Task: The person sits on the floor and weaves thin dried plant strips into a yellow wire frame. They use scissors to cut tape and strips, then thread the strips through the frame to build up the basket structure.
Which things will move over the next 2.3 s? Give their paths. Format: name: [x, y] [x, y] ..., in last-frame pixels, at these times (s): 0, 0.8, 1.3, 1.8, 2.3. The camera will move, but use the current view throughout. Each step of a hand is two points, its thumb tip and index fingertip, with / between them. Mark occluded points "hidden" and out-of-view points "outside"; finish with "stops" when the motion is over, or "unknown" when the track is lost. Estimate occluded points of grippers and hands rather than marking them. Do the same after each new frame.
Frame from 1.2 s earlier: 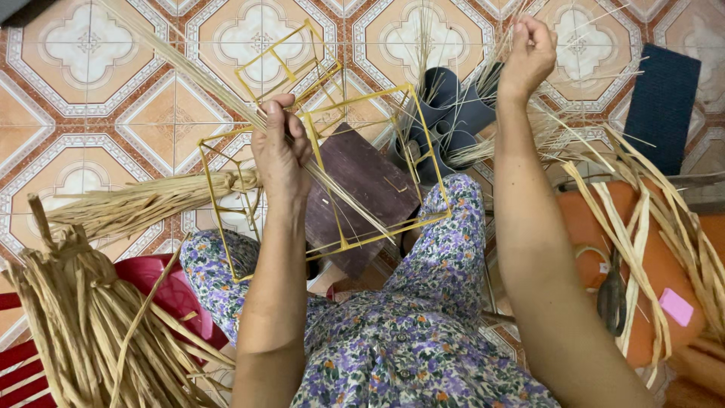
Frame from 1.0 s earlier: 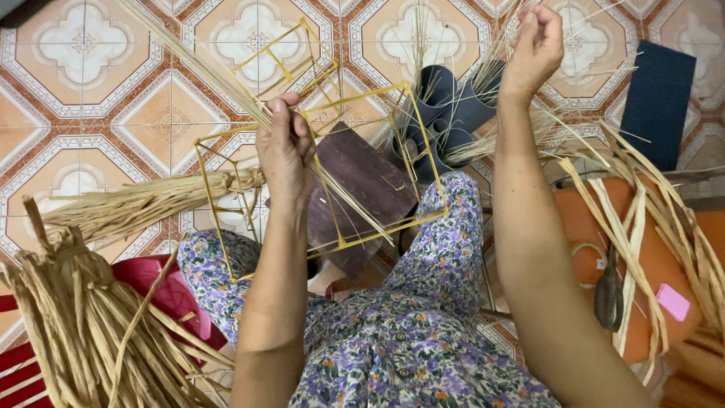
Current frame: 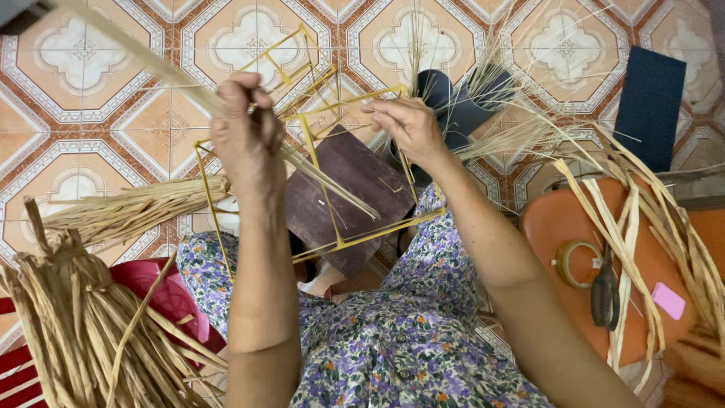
bundle of thin pale strips: [215, 104] [270, 109] [200, 124] [208, 119] [223, 105]
single thin pale strip: hidden hidden [506, 103] [513, 92] [493, 37]
left hand: [227, 91]/[256, 87] [283, 95]/[309, 101] [194, 103]/[215, 96] [221, 104]/[241, 94] [255, 101]/[276, 92]
right hand: [375, 113]/[369, 104] [367, 135]/[356, 128] [502, 113]/[513, 99] [504, 94]/[499, 96] [499, 53]/[504, 38]

